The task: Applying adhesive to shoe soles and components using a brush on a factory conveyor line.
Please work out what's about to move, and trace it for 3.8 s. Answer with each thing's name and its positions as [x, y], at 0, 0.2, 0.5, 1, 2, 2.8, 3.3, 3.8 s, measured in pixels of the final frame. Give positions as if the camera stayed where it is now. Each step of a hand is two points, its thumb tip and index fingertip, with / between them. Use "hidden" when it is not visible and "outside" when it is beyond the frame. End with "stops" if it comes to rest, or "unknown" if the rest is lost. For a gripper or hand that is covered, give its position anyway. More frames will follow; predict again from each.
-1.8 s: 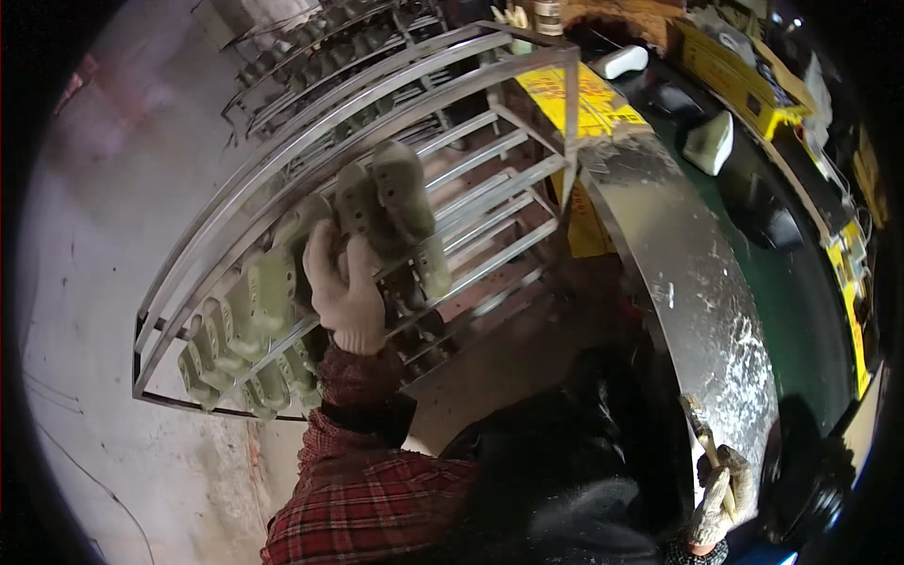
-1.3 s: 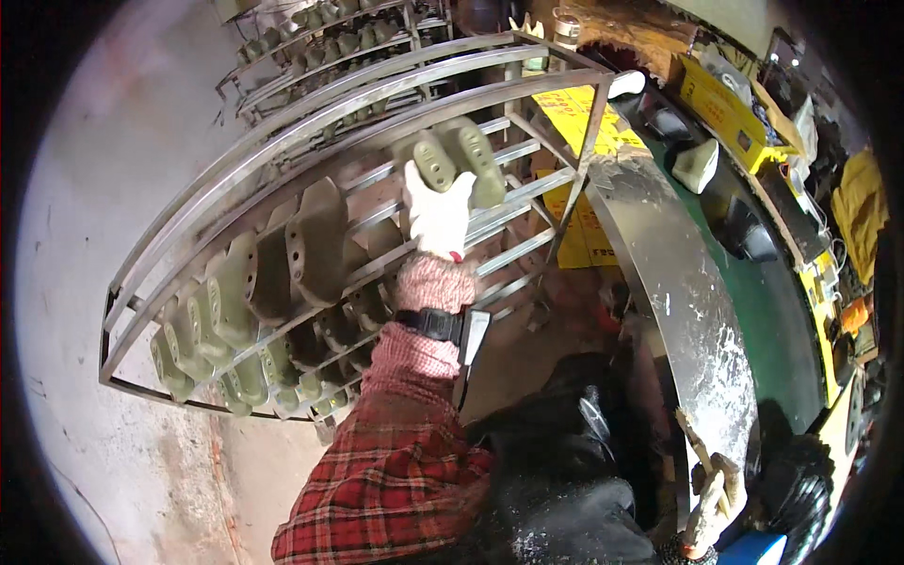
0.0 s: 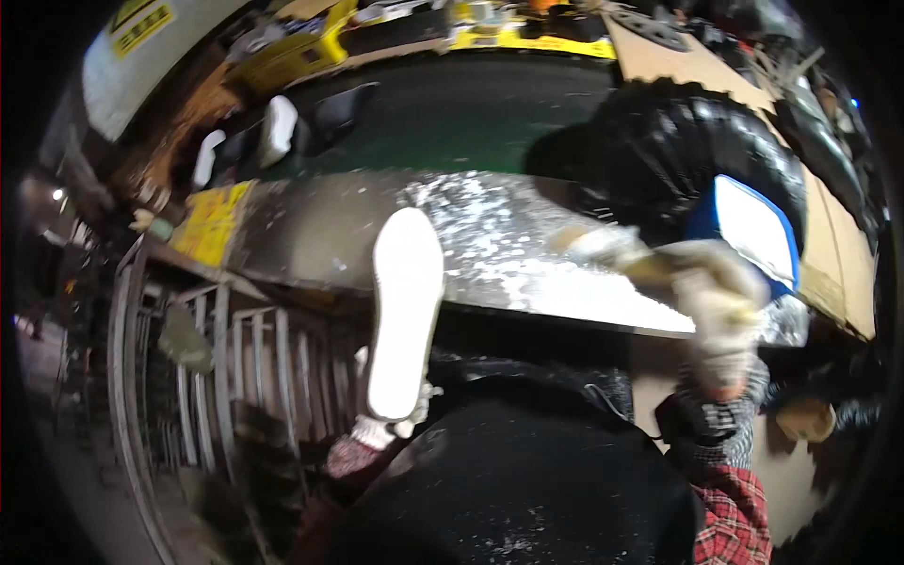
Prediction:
wooden-handled glue brush: [643, 263] [438, 219] [443, 360] [431, 289] [470, 282] [816, 294] [778, 288] [409, 193]
green shoe last with white insole: [405, 308] [423, 317] [427, 311] [437, 291] [351, 245] [323, 115] stops
black shoe upper: hidden hidden hidden hidden hidden [550, 173] [362, 306] [370, 289]
left hand: [354, 349]/[420, 357] [361, 353]/[414, 345] [381, 354]/[414, 333] [371, 330]/[424, 330] [305, 260]/[351, 264] [529, 142]/[514, 127] [331, 322]/[332, 293] [393, 309]/[391, 283]
right hand: [674, 263]/[662, 254] [441, 227]/[441, 221] [470, 364]/[461, 344] [439, 280]/[444, 279] [498, 328]/[471, 298] [803, 302]/[815, 285] [777, 282]/[780, 283] [445, 199]/[438, 170]

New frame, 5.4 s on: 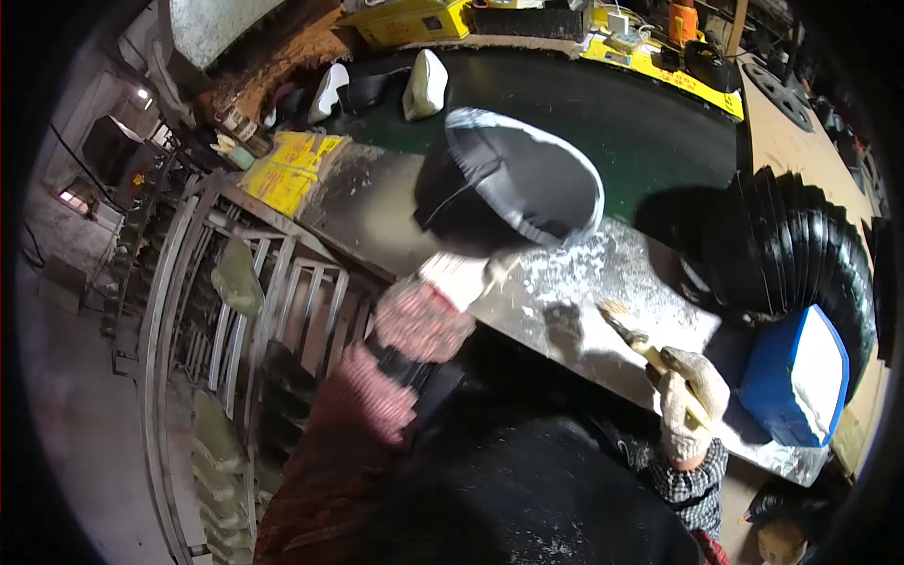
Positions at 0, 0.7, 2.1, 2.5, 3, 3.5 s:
wooden-handled glue brush: [653, 357] [584, 340] [556, 358] [522, 369] [492, 305] [500, 396]
green shoe last with white insole: [237, 275] [218, 284] [463, 324] [469, 327] [467, 330] [476, 324]
black shoe upper: [508, 184] [434, 129] stops
left hand: [497, 246]/[491, 236] [229, 296]/[215, 300] [425, 363]/[462, 393] [432, 353]/[470, 363] [420, 339]/[471, 361] [421, 334]/[476, 343]
right hand: [666, 371]/[666, 354] [606, 358]/[604, 342] [570, 387]/[580, 352] [566, 332]/[561, 320] [483, 331]/[487, 338] [568, 354]/[554, 337]

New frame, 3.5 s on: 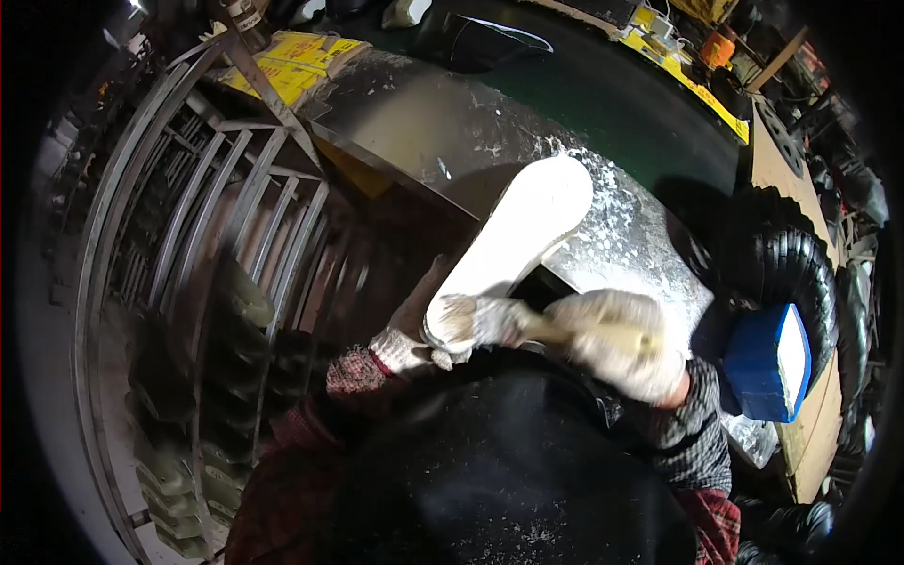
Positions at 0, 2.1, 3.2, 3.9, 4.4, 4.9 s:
wooden-handled glue brush: [544, 329] [774, 301] [666, 289] [673, 322] [615, 303] [570, 325]
green shoe last with white insole: [508, 251] [489, 16] stops
green shoe last with white insole: hidden hidden hidden hidden [144, 375] [141, 336]
black shoe upper: hidden [471, 207] [546, 175] [568, 107] [526, 26] [526, 26]
left hand: [426, 256]/[484, 276] [464, 255]/[472, 241] [510, 158]/[514, 182] [565, 166]/[551, 157] [233, 257]/[217, 240] [141, 359]/[141, 356]
right hand: [632, 290]/[606, 275] [779, 334]/[784, 315] [668, 307]/[665, 283] [686, 340]/[686, 328] [652, 319]/[646, 304] [605, 342]/[577, 316]

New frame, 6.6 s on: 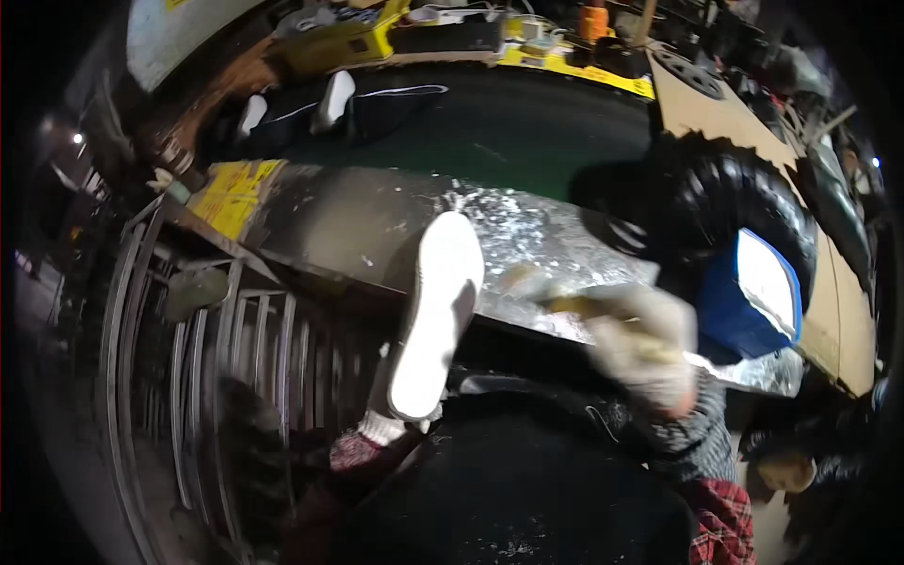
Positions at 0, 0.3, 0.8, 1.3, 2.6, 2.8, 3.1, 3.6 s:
wooden-handled glue brush: [579, 307] [511, 241] [460, 372] [534, 328] [762, 323] [812, 329] [805, 336] [499, 216]
green shoe last with white insole: [435, 315] [435, 324] [448, 309] [443, 309] [382, 107] stops
black shoe upper: hidden hidden hidden hidden [637, 216] [622, 228] [398, 272] [421, 296]
left hand: [372, 344]/[430, 355] [388, 360]/[430, 350] [390, 344]/[432, 332] [380, 334]/[431, 332] [630, 197]/[630, 215] [620, 171]/[595, 180] [305, 274]/[331, 256] [424, 315]/[425, 277]
right hand: [645, 303]/[639, 286] [521, 239]/[517, 243] [460, 387]/[466, 369] [558, 313]/[529, 307] [758, 361]/[771, 334] [818, 339]/[818, 330] [811, 337]/[811, 333] [521, 237]/[514, 204]

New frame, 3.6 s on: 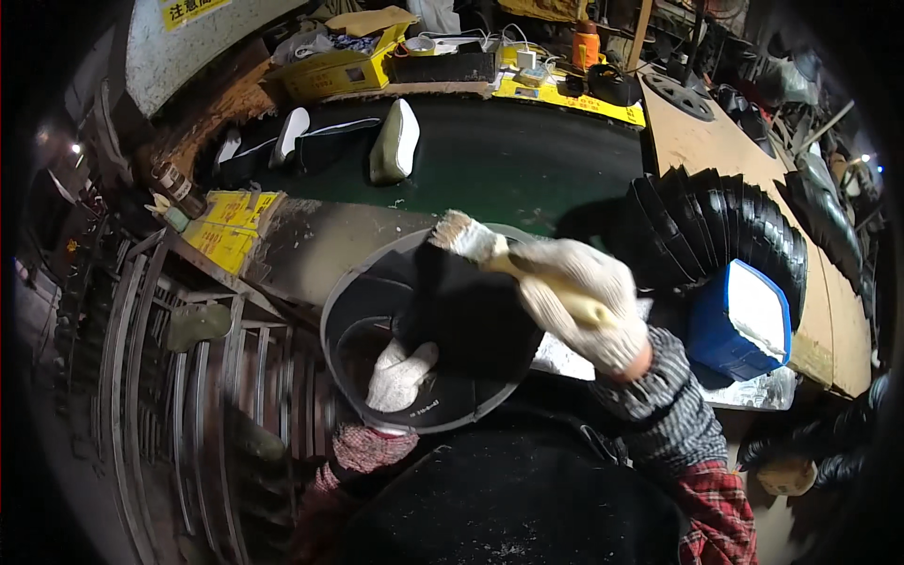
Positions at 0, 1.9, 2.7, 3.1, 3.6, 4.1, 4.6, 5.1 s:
wooden-handled glue brush: [511, 266] [608, 329] [566, 332] [795, 331] [713, 337] [500, 376] [486, 371] [535, 329]
green shoe last with white insole: [198, 325] [198, 325] [219, 363] [425, 309] [427, 346] [457, 352] [467, 341] [469, 349]
black shoe upper: [431, 332] [402, 129] stops
left hand: [434, 351]/[435, 313] [424, 202]/[419, 188] [200, 386]/[206, 364] [329, 359]/[384, 325] [384, 375]/[448, 403] [400, 382]/[450, 382] [400, 365]/[443, 370] [399, 365]/[450, 373]
right hand: [532, 286]/[526, 254] [627, 339]/[624, 329] [569, 349]/[574, 325] [809, 326]/[801, 329] [742, 339]/[729, 329] [532, 378]/[522, 352] [503, 374]/[501, 370] [557, 332]/[547, 318]

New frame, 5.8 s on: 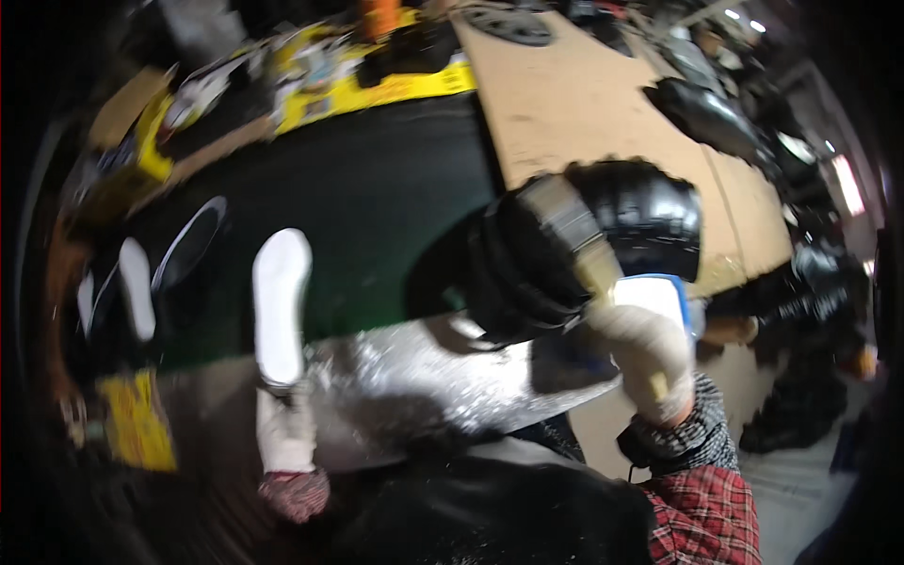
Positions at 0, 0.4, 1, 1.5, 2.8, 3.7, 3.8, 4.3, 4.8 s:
wooden-handled glue brush: [596, 266] [709, 212] [716, 364] [677, 395] [543, 462] [530, 423] [511, 429] [386, 539] [441, 498]
green shoe last with white insole: [281, 308] [233, 235] stops
black shoe upper: hidden [483, 323] [311, 384] [317, 460] [378, 424] [255, 266] stops
curved stack of black shoe uppers: [586, 233] [564, 226] [560, 205] stops
left hand: [286, 381]/[285, 366] [452, 303]/[467, 305] [295, 461]/[303, 431] [355, 497]/[366, 493] [374, 474]/[396, 488] [303, 359]/[313, 338] [298, 421]/[289, 397] outside outside
right hand: [616, 347]/[586, 317] [699, 211]/[706, 209] [723, 365]/[723, 352] [688, 397]/[684, 384] [556, 464]/[544, 456] [554, 424]/[546, 414] [536, 435]/[531, 420] [400, 543]/[386, 531] [460, 503]/[450, 491]

